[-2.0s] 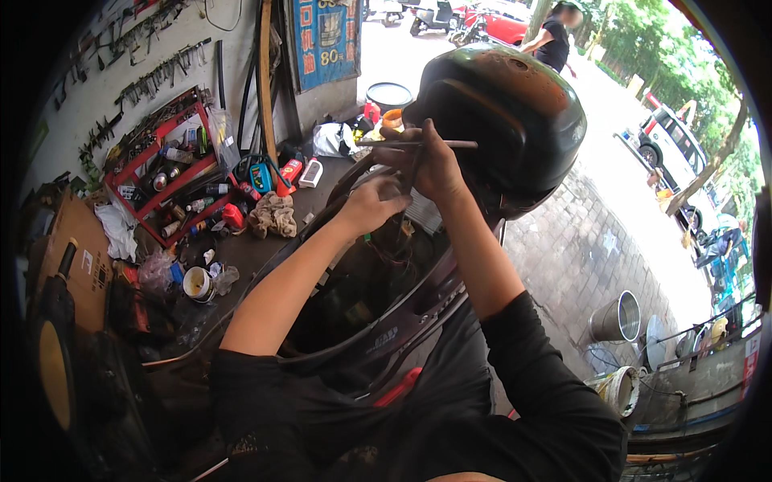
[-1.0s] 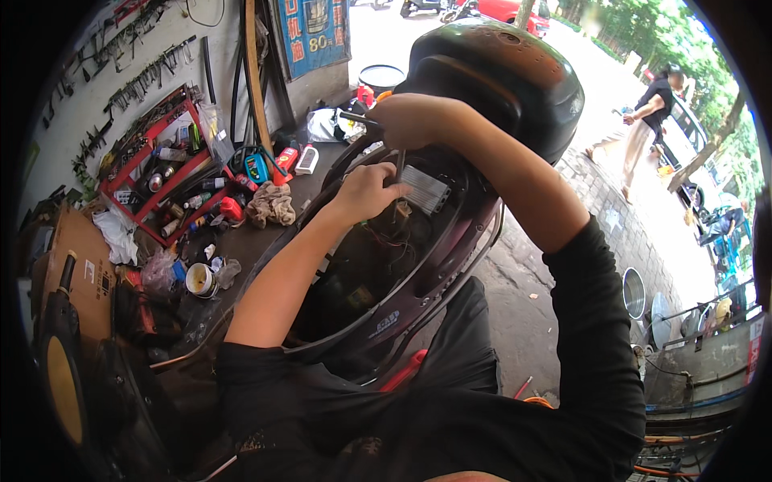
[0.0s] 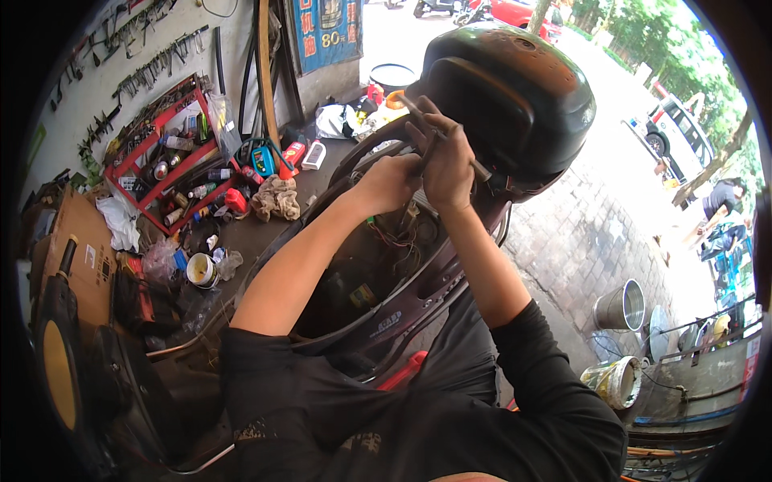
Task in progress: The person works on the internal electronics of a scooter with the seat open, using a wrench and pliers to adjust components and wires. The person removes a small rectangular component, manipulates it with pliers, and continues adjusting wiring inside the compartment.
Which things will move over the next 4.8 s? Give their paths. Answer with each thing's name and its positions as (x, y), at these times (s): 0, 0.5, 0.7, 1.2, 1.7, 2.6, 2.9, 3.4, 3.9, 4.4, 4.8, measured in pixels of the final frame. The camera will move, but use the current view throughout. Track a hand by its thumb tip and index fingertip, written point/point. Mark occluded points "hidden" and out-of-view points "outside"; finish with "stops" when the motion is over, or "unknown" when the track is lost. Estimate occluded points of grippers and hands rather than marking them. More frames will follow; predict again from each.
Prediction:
metal T-handle socket wrench: (421, 166) (415, 177) (416, 169) (402, 174) (403, 177) (418, 178) (411, 172) (411, 170) (414, 165) (427, 167) (416, 166)
left hand: (421, 180)/(419, 172) (416, 184)/(408, 169) (419, 186)/(411, 168) (421, 182)/(417, 166) (409, 186)/(401, 175) (410, 185)/(409, 176) (413, 195)/(403, 182) (417, 186)/(413, 174) (410, 182)/(410, 168) (423, 190)/(412, 181) (419, 188)/(412, 178)
right hand: (458, 123)/(425, 115) (413, 104)/(401, 114) (398, 121)/(388, 126) (386, 143)/(372, 138) (392, 111)/(378, 121) (434, 136)/(418, 126) (430, 115)/(408, 108) (401, 132)/(394, 128) (454, 106)/(416, 96) (414, 133)/(403, 132) (446, 119)/(427, 103)

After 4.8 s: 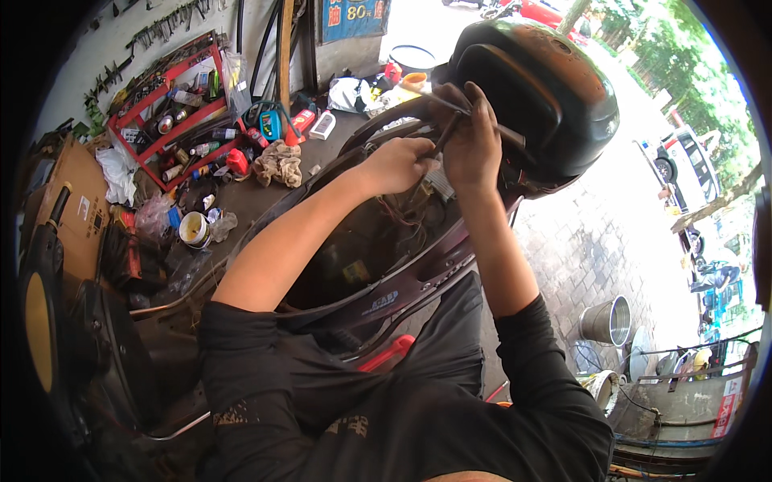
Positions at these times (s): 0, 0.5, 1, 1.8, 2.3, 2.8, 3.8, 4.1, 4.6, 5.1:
metal T-handle socket wrench: (440, 145) (429, 142) (447, 153) (422, 135) (436, 134) (437, 144) (429, 138) (415, 139) (409, 135) (387, 114)
left hand: (438, 168)/(431, 157) (439, 163)/(437, 155) (441, 173)/(435, 156) (422, 156)/(418, 147) (435, 143)/(438, 134) (440, 164)/(432, 151) (432, 164)/(425, 155) (436, 159)/(426, 158) (422, 151)/(418, 152) (409, 123)/(406, 128)
right hand: (480, 102)/(463, 84) (427, 118)/(410, 104) (465, 93)/(444, 85) (453, 90)/(441, 81) (437, 109)/(431, 98) (427, 89)/(418, 100) (427, 179)/(434, 170) (410, 191)/(417, 177) (403, 210)/(407, 192) (402, 208)/(401, 197)

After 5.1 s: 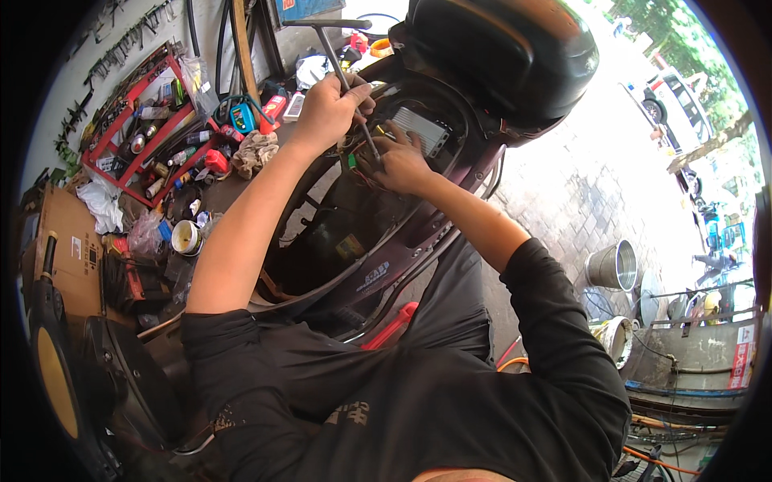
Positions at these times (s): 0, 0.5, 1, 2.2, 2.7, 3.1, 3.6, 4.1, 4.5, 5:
metal T-handle socket wrench: (344, 82) (350, 83) (355, 112) (401, 127) (382, 132) (377, 139) (373, 139) (387, 130) (407, 102) (414, 98)
rectangular brass latch plate: (384, 158) (384, 158) (384, 158) (384, 158) (384, 158) (384, 158) (384, 158) (384, 158) (381, 145) (371, 143)
left hand: (368, 86)/(368, 92) (372, 89)/(370, 93) (383, 125)/(375, 136) (324, 165)/(314, 159) (336, 179)/(338, 171) (165, 244)/(170, 239) (261, 341)/(263, 345) (227, 178)/(227, 185) (398, 137)/(362, 125) (380, 141)/(364, 128)
right hand: (381, 176)/(379, 164) (382, 159)/(377, 150) (383, 135)/(386, 112) (447, 97)/(425, 113) (408, 106)/(396, 118) (418, 104)/(404, 120) (413, 101)/(401, 118) (427, 103)/(409, 115) (432, 102)/(414, 106) (444, 96)/(425, 100)

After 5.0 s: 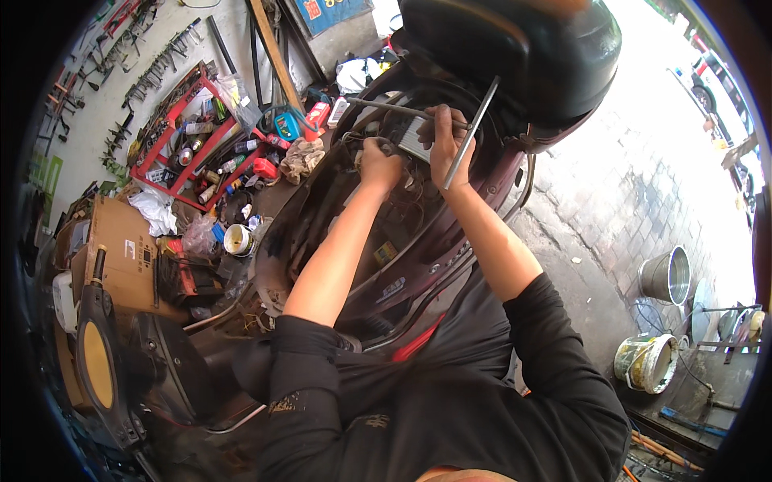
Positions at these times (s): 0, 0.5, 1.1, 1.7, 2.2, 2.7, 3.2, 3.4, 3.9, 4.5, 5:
metal T-handle socket wrench: (413, 112) (404, 114) (402, 118) (395, 118) (406, 123) (396, 124) (396, 118) (397, 125) (398, 120) (405, 121) (383, 140)
rectangular brass latch plate: (391, 157) (369, 175) (386, 161) (390, 168) (389, 168) (390, 169) (392, 168) (389, 168) (392, 167) (391, 167) (386, 170)
left hand: (397, 155)/(383, 142) (350, 169)/(345, 161) (357, 148)/(378, 145) (366, 155)/(381, 152) (370, 156)/(380, 153) (373, 158)/(380, 153) (369, 154)/(386, 154) (350, 157)/(383, 152) (346, 159)/(382, 150) (351, 157)/(382, 153) (358, 153)/(384, 155)
right hand: (443, 106)/(426, 112) (443, 109)/(426, 115) (443, 117)/(428, 119) (418, 133)/(416, 125) (431, 113)/(425, 118) (413, 134)/(411, 126) (414, 135)/(413, 125) (403, 143)/(397, 135) (413, 146)/(407, 133) (448, 143)/(431, 137) (408, 174)/(389, 159)

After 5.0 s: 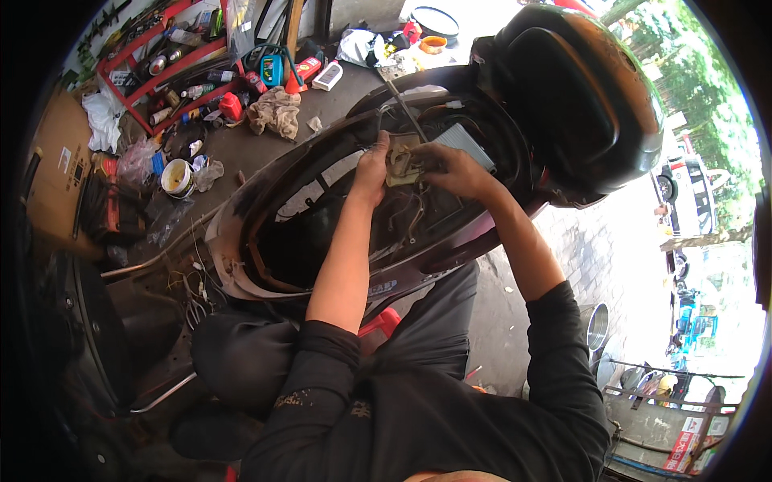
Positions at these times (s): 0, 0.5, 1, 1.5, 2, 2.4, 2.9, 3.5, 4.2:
rectangular brass latch plate: (403, 160) (402, 168) (402, 166) (400, 162) (404, 161) (404, 159) (396, 146) (391, 140) (375, 154)
left hand: (382, 131)/(403, 143) (399, 147)/(402, 148) (400, 148)/(403, 147) (396, 144)/(399, 151) (398, 143)/(401, 149) (393, 139)/(399, 143) (382, 127)/(390, 131) (377, 126)/(386, 122) (383, 144)/(392, 129)
right hand: (430, 175)/(415, 151) (424, 176)/(410, 165) (425, 173)/(413, 165) (430, 171)/(421, 165) (431, 176)/(427, 162) (431, 163)/(429, 147) (421, 161)/(425, 155) (409, 175)/(405, 176) (400, 180)/(393, 182)

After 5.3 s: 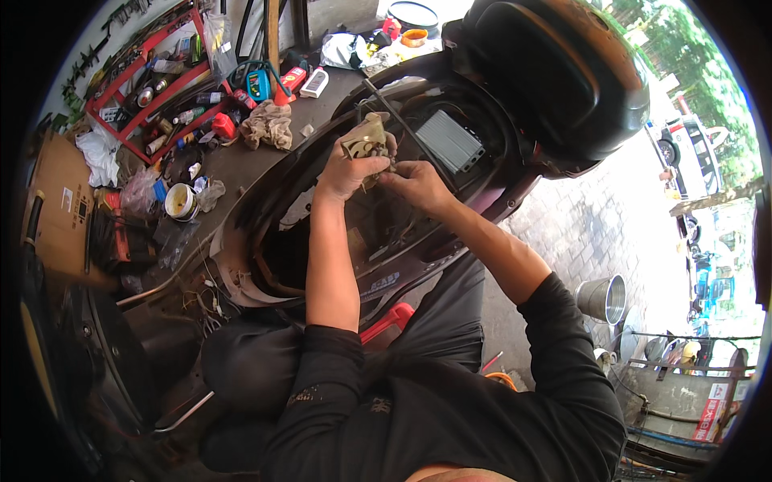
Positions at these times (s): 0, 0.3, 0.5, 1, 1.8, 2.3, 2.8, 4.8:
rectangular brass latch plate: (365, 145) (355, 151) (357, 150) (352, 152) (370, 145) (381, 139) (401, 137) (345, 178)
metal pliers: hidden hidden hidden hidden hidden hidden (214, 319) (350, 140)
left hand: (385, 160)/(386, 121) (371, 155)/(372, 118) (368, 147)/(368, 120) (355, 137)/(364, 122) (380, 160)/(383, 151) (155, 272)/(159, 272) (217, 321)/(214, 327) (309, 185)/(332, 156)
right hand: (379, 177)/(385, 185) (385, 174)/(381, 180) (385, 173)/(379, 174) (383, 176)/(379, 174) (403, 163)/(398, 166) (413, 158)/(410, 164) (426, 159)/(426, 164) (380, 179)/(373, 177)

